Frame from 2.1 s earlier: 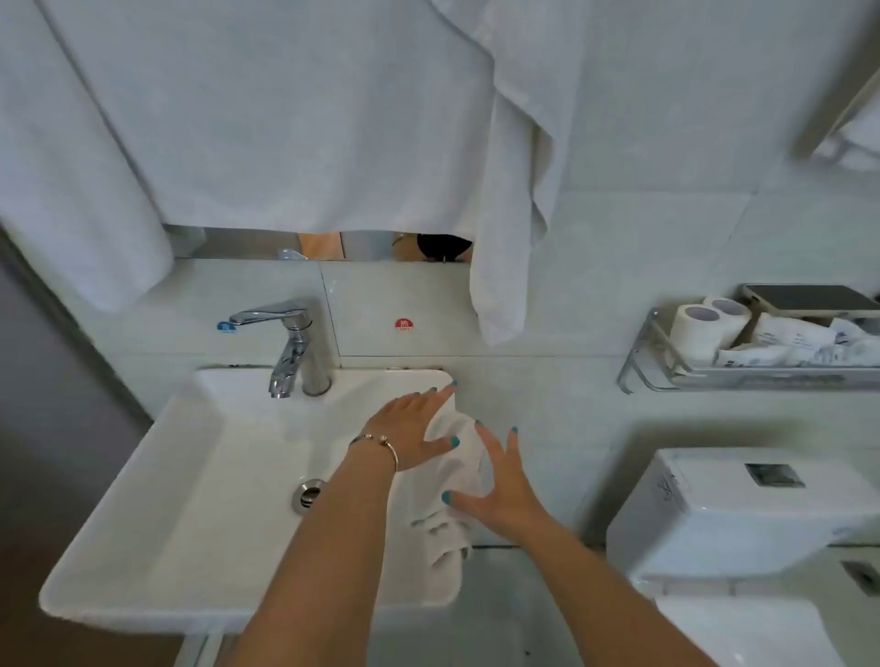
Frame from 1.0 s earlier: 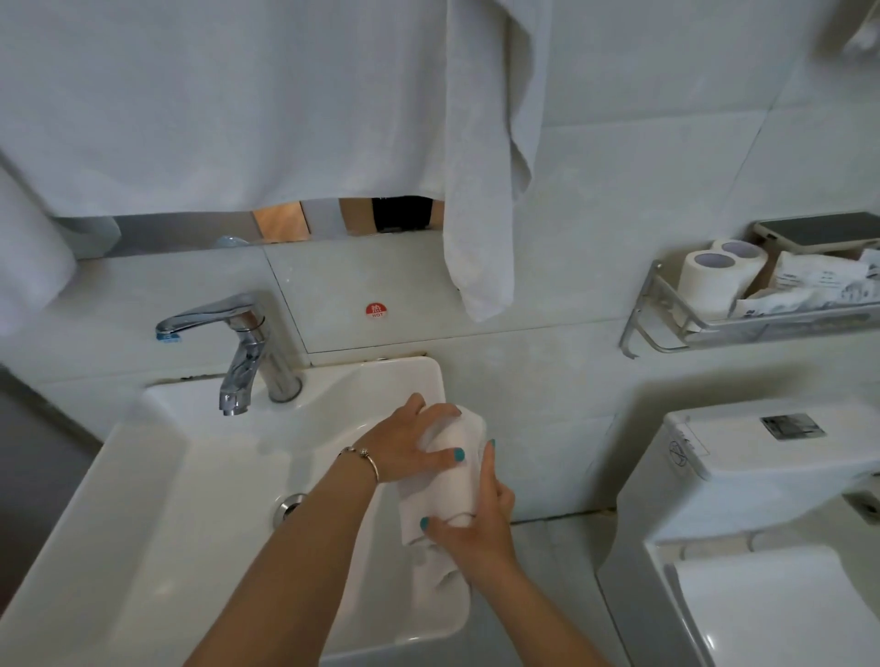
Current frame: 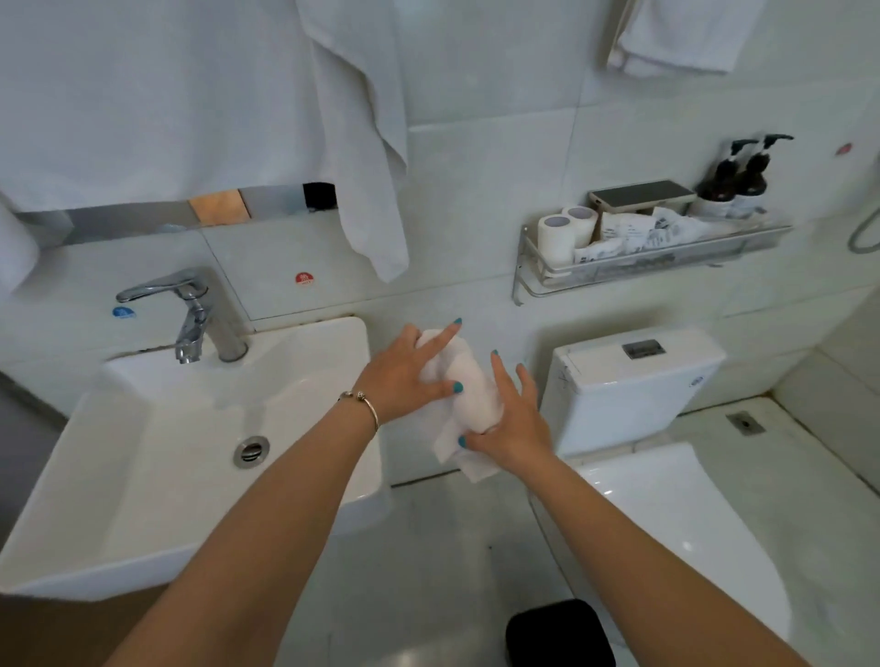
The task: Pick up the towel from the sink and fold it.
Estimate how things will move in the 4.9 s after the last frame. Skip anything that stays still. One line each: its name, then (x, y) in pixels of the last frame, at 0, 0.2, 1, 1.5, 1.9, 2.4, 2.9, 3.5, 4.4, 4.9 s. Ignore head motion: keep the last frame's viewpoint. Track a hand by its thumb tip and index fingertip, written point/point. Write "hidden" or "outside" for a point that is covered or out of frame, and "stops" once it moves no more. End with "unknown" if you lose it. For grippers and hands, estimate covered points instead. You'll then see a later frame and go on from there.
small white towel: (465, 402) (511, 413) (636, 416) (674, 463) (724, 526) (765, 636) outside outside outside outside
left hand: (462, 383)/(458, 318) (498, 399)/(499, 341) (621, 403)/(639, 353) (662, 437)/(700, 397) (713, 495)/(771, 458) (736, 585)/(799, 547) (711, 644)/(761, 578) (661, 647)/(688, 599) outside/(634, 664) outside/(628, 665)
right hand: (458, 444)/(493, 352) (508, 451)/(529, 374) (632, 453)/(666, 399) (656, 496)/(749, 456) (702, 561)/(823, 542) outside outside outside outside outside

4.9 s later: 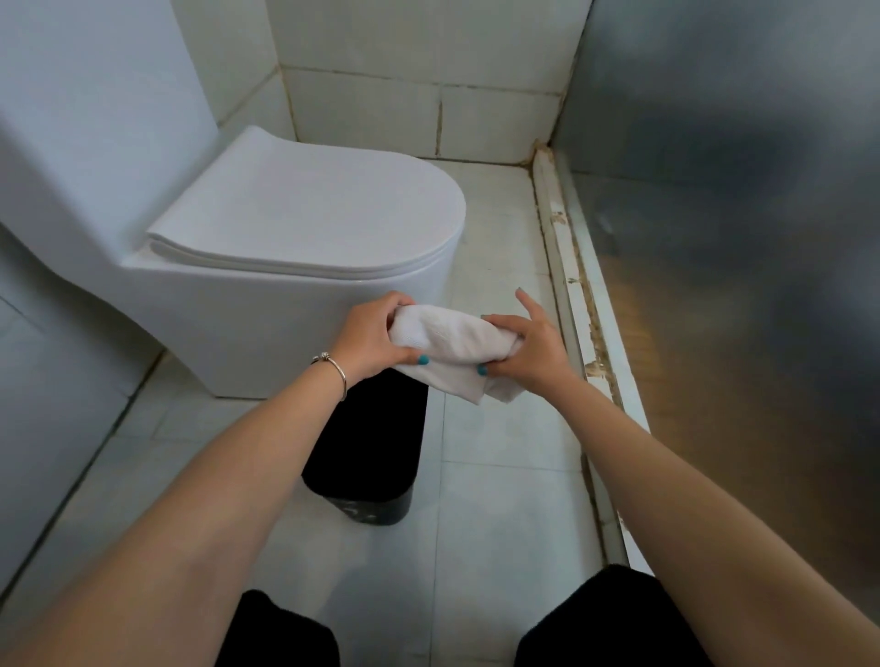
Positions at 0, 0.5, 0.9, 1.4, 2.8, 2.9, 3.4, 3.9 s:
small white towel: (455, 348) (444, 371) (438, 410) (433, 410) (432, 389) stops
left hand: (424, 363)/(414, 318) (407, 389)/(395, 329) (399, 431)/(386, 362) (393, 436)/(369, 360) (395, 416)/(372, 339) (398, 420)/(371, 329) (393, 404)/(380, 327) (386, 435)/(388, 327)
right hand: (482, 371)/(485, 320) (477, 401)/(482, 336) (474, 438)/(479, 367) (475, 438)/(473, 358) (481, 404)/(475, 345) (483, 403)/(477, 344) (481, 399)/(478, 348) (490, 408)/(471, 341)

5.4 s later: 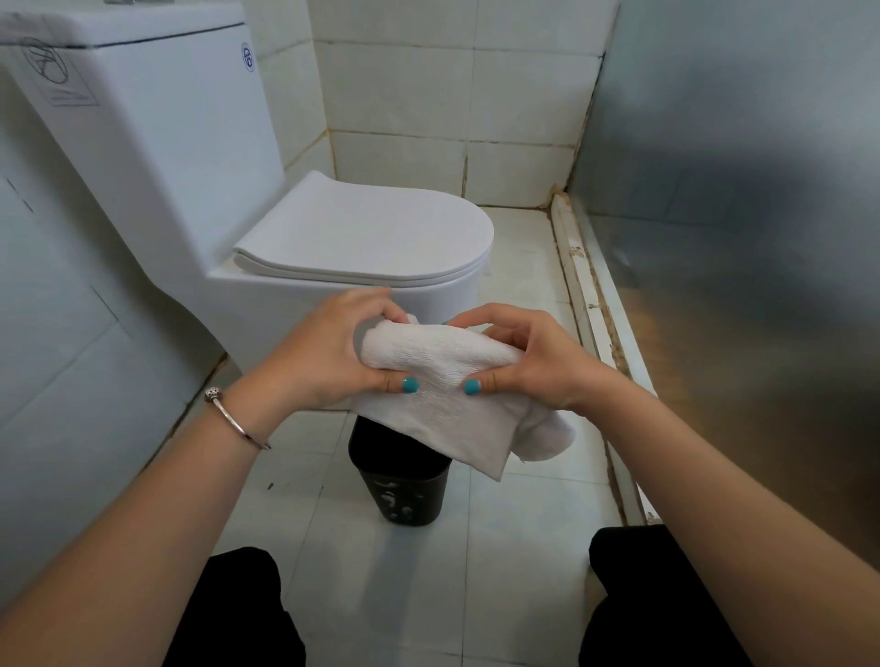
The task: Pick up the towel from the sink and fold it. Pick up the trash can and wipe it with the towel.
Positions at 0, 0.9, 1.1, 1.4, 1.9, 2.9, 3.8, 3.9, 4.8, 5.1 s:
small white towel: (457, 393) (457, 404) (462, 420) (433, 406) (453, 428) (549, 448) (595, 401) (598, 401) (615, 422) (575, 510)
black plastic trash can: (400, 474) (400, 474) (400, 474) (400, 474) (400, 474) (400, 474) (400, 474) (428, 391) (465, 516) (422, 563)
left hand: (413, 389)/(408, 333) (423, 385)/(414, 335) (430, 394)/(427, 341) (427, 353)/(422, 309) (429, 328)/(405, 338) (437, 359)/(436, 371) (481, 405)/(447, 370) (480, 407)/(453, 368) (452, 483)/(406, 430) (440, 524)/(391, 458)
right hand: (462, 386)/(448, 331) (498, 302)/(450, 316) (469, 322)/(410, 331) (423, 436)/(431, 283) (460, 341)/(416, 335) (591, 364)/(532, 389) (636, 340)/(579, 357) (638, 337)/(576, 355) (659, 345)/(610, 365) (601, 438)/(555, 451)

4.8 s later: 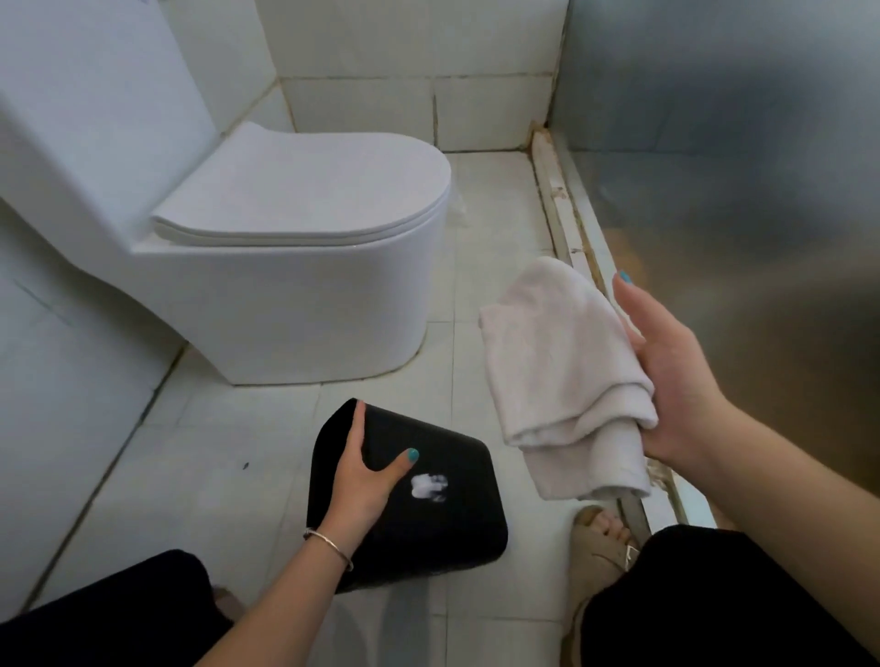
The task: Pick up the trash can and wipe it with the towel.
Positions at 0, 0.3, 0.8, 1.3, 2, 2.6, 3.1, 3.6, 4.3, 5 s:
small white towel: (567, 378) (534, 476) (494, 508) (492, 526) (471, 528) (457, 539) (452, 541) (444, 545) (433, 565) (417, 585)
black plastic trash can: (407, 495) (337, 576) (312, 563) (333, 538) (337, 539) (339, 536) (337, 538) (334, 544) (314, 563) (307, 582)
left hand: (414, 453)/(363, 401) (400, 498)/(344, 432) (366, 496)/(324, 446) (361, 480)/(327, 439) (362, 497)/(322, 441) (382, 494)/(346, 439) (379, 492)/(340, 438) (373, 497)/(330, 443) (375, 502)/(330, 450) (369, 506)/(326, 454)
right hand: (615, 283)/(559, 311) (559, 395)/(513, 413) (505, 461)/(518, 434) (499, 480)/(522, 453) (459, 505)/(491, 458) (452, 530)/(467, 484) (454, 513)/(461, 485) (445, 520)/(454, 491) (435, 531)/(442, 502) (423, 530)/(417, 513)

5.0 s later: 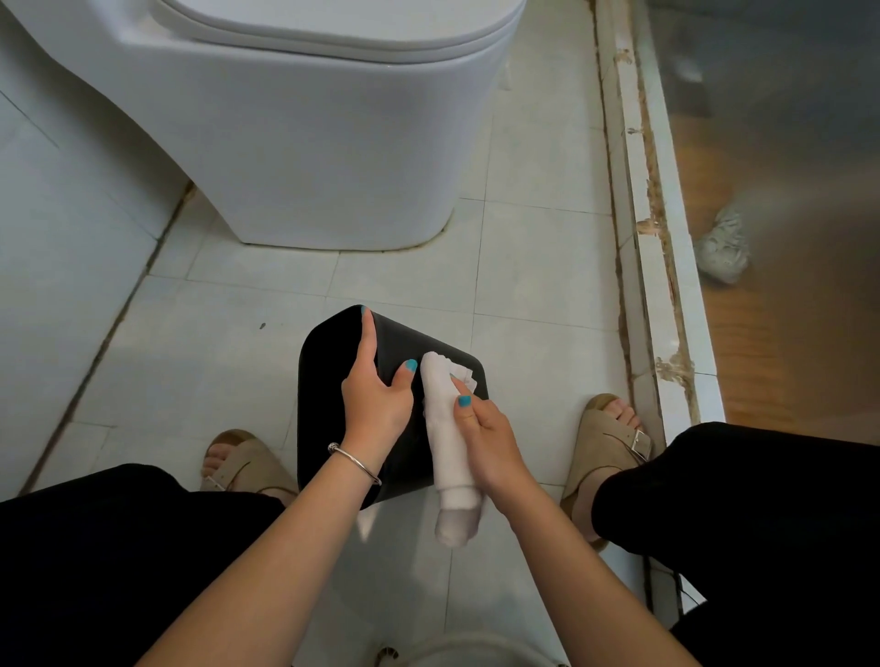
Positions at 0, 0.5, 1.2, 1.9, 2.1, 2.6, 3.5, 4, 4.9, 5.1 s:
small white towel: (450, 440) (441, 452) (471, 432) (473, 410) (465, 428) (464, 425) (464, 414) (428, 407) (457, 404) (473, 415)
black plastic trash can: (388, 408) (384, 412) (377, 413) (377, 410) (370, 409) (381, 409) (389, 400) stops
left hand: (407, 366)/(364, 310) (397, 363)/(351, 312) (386, 361)/(337, 315) (394, 360)/(344, 310) (394, 362)/(348, 311) (393, 357)/(343, 311) (375, 333)/(357, 300) (384, 324)/(373, 297) (369, 325)/(358, 298) (375, 324)/(363, 296)
right hand: (460, 392)/(451, 379) (450, 404)/(434, 407) (498, 398)/(483, 395) (480, 399)/(472, 372) (478, 399)/(474, 384) (466, 398)/(477, 373) (459, 397)/(476, 360) (435, 404)/(438, 354) (454, 399)/(454, 357) (474, 395)/(475, 360)

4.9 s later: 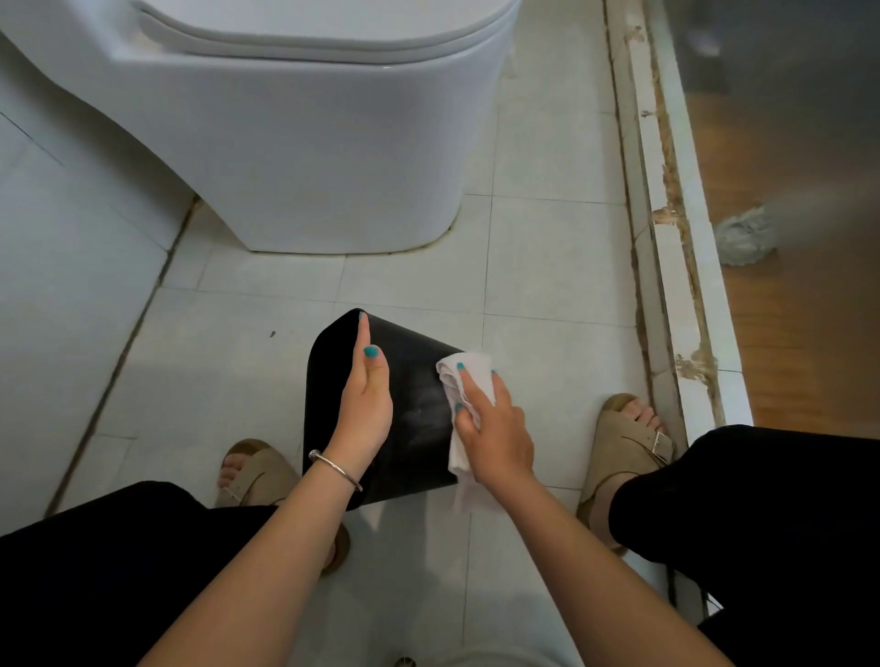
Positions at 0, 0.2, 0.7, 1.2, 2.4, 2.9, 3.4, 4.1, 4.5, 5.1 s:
small white towel: (467, 413) (485, 422) (410, 364) (433, 382) (494, 402) (415, 363) (443, 382) (469, 408) (410, 411) (452, 416)
left hand: (372, 340)/(361, 310) (378, 338)/(366, 307) (389, 335)/(390, 314) (399, 334)/(389, 304) (402, 333)/(391, 299) (398, 331)/(400, 310) (404, 328)/(390, 297) (392, 342)/(375, 309) (368, 332)/(371, 306) (365, 336)/(355, 309)
right hand: (464, 407)/(463, 364) (485, 401)/(485, 365) (409, 366)/(411, 316) (422, 364)/(425, 312) (486, 367)/(481, 337) (406, 344)/(393, 307) (431, 352)/(422, 316) (461, 373)/(457, 341) (398, 402)/(389, 361) (449, 408)/(441, 375)

